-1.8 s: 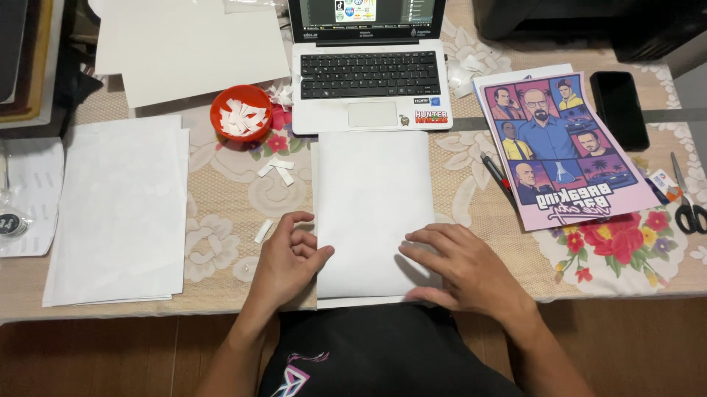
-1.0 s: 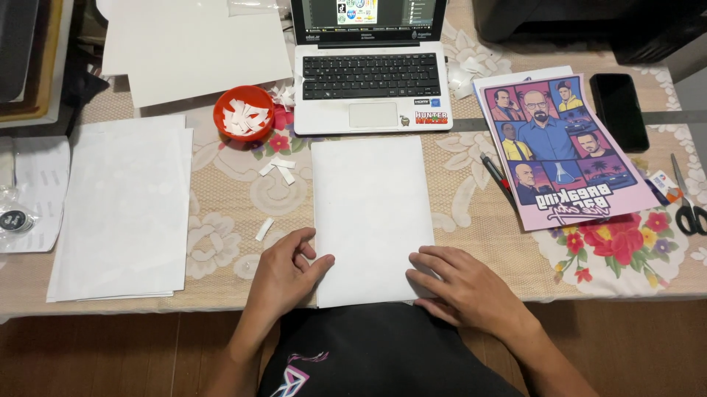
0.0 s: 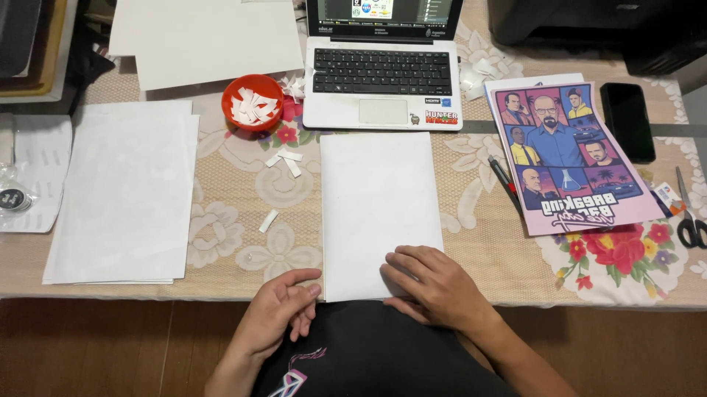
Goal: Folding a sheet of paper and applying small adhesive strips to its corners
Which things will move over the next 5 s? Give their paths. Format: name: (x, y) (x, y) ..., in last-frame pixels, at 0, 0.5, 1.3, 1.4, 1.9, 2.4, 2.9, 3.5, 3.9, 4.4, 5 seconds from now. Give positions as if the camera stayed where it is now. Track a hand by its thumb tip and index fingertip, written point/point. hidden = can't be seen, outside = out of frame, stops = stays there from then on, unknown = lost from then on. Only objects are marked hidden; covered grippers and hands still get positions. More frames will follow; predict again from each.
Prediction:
white paper sheets: (381, 214) (393, 212) (381, 217) (381, 228) (397, 169) (429, 156) (399, 179) (404, 167) (399, 177) stops
left hand: (317, 290)/(324, 276) (324, 281)/(345, 276) (330, 214)/(336, 203) (335, 217)/(333, 194) (324, 216)/(321, 177) (320, 202)/(335, 116) (325, 192)/(333, 154) (331, 154)/(327, 120) (317, 138)/(304, 95) (321, 137)/(310, 109) (325, 132)/(313, 117)
right hand: (382, 299)/(386, 269) (365, 299)/(365, 266) (347, 304)/(343, 283) (335, 330)/(340, 298) (475, 184)/(572, 114) (512, 145)/(543, 131) (475, 167)/(487, 147) (493, 147)/(533, 102) (484, 153)/(517, 116) (473, 154)/(503, 119) (474, 148)/(497, 116)

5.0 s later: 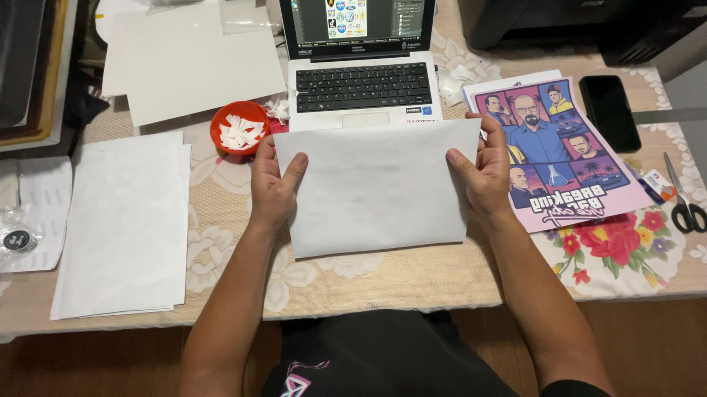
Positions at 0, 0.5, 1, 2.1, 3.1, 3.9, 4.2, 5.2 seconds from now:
white paper sheets: (378, 189) (377, 190) (362, 169) (364, 158) (367, 158) (383, 173) (383, 171) (364, 169)
left hand: (305, 149)/(292, 136) (302, 151)/(295, 139) (281, 141)/(269, 130) (301, 153)/(287, 129) (304, 155)/(288, 129) (316, 167)/(305, 150) (316, 165)/(306, 151) (297, 156)/(285, 131)
right hand: (454, 151)/(474, 118) (446, 154)/(483, 121) (441, 154)/(463, 124) (430, 167)/(462, 115) (434, 167)/(465, 114) (449, 165)/(483, 113) (452, 161)/(487, 110) (441, 172)/(444, 137)

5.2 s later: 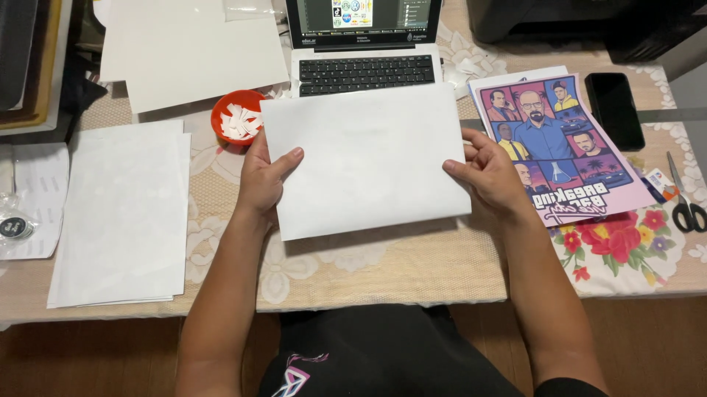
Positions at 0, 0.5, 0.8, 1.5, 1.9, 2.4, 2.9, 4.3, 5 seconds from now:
white paper sheets: (368, 161) (362, 145) (376, 128) (384, 112) (386, 112) (381, 112) (384, 98) (343, 106) (367, 96)
left hand: (301, 146)/(289, 120) (300, 147)/(286, 120) (319, 176)/(307, 132) (327, 168)/(315, 146) (320, 166)/(312, 146) (335, 171)/(284, 135) (334, 155)/(247, 125) (375, 187)/(368, 180) (288, 139)/(283, 128)
right hand: (445, 166)/(449, 131) (442, 168)/(444, 140) (458, 154)/(465, 129) (460, 149)/(473, 125) (462, 149)/(474, 126) (453, 151)/(467, 126) (454, 147)/(470, 125) (418, 163)/(434, 142) (438, 152)/(457, 131)

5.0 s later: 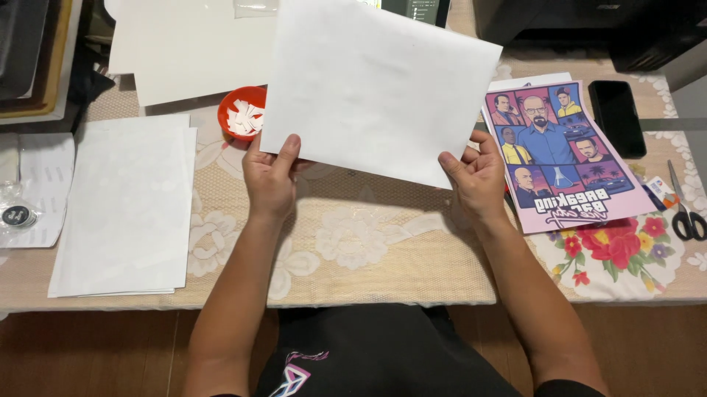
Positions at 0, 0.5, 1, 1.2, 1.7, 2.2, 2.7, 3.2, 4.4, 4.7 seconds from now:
white paper sheets: (373, 95) (369, 137) (380, 164) (379, 163) (377, 169) (378, 166) (377, 165) (376, 163) (389, 178) (389, 180)
left hand: (294, 135)/(290, 124) (302, 158)/(294, 124) (303, 178)/(297, 151) (297, 142)/(301, 140) (274, 136)/(274, 108) (274, 137)/(284, 118) (275, 135)/(283, 121) (287, 137)/(289, 125) (317, 154)/(311, 138) (327, 164)/(322, 152)
right hand: (442, 153)/(462, 133) (447, 169)/(458, 143) (450, 176)/(460, 150) (449, 177)/(459, 150) (450, 178)/(459, 152) (454, 176)/(462, 150) (452, 177)/(460, 149) (451, 173)/(461, 145) (458, 160)/(467, 131) (459, 162)/(468, 132)

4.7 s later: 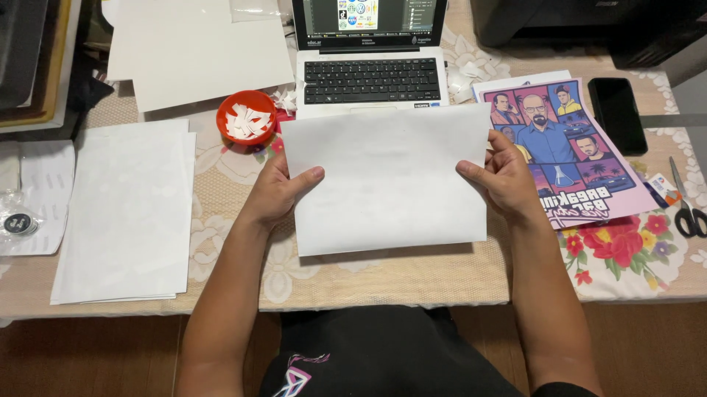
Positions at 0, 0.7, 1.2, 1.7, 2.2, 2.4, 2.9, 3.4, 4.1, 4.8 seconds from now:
white paper sheets: (389, 181) (383, 178) (384, 177) (385, 176) (385, 178) (385, 178) (383, 199) (385, 207) (387, 207) (393, 205)
left hand: (326, 166)/(320, 155) (322, 166)/(320, 155) (324, 163)/(322, 154) (322, 162)/(319, 156) (322, 163)/(319, 157) (322, 163)/(320, 156) (304, 181)/(305, 162) (292, 196)/(282, 193) (242, 136)/(247, 126) (282, 189)/(285, 170)
right hand: (459, 162)/(466, 131) (457, 156)/(486, 118) (466, 156)/(489, 118) (465, 154)/(488, 117) (461, 156)/(469, 128) (455, 159)/(467, 127) (452, 175)/(454, 140) (452, 184)/(448, 153) (453, 185)/(449, 156) (456, 182)/(453, 151)

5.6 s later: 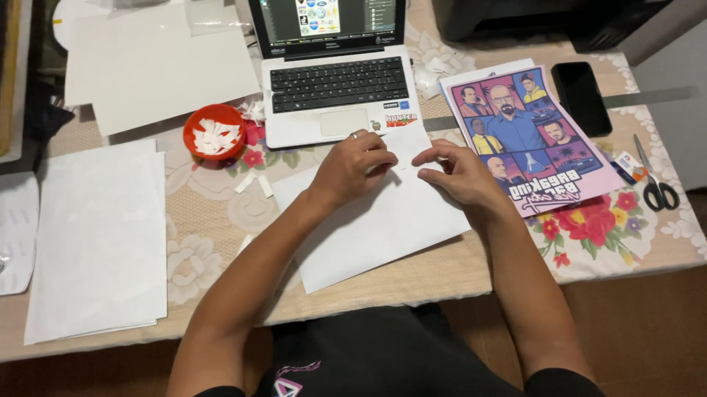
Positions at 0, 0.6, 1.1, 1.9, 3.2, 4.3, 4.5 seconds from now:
small white adhesive strip: (397, 168) (417, 160) (414, 161) (415, 155) (417, 153) (411, 151) (411, 151)
left hand: (388, 165)/(395, 162) (408, 154)/(411, 158) (404, 150)/(408, 155) (413, 163)/(415, 155) (410, 158)/(413, 154) (227, 86)/(227, 68) (284, 93)/(282, 81)
right hand: (422, 177)/(417, 165) (422, 171)/(418, 163) (418, 170)/(417, 161) (419, 168)/(418, 159) (422, 165)/(420, 160) stops

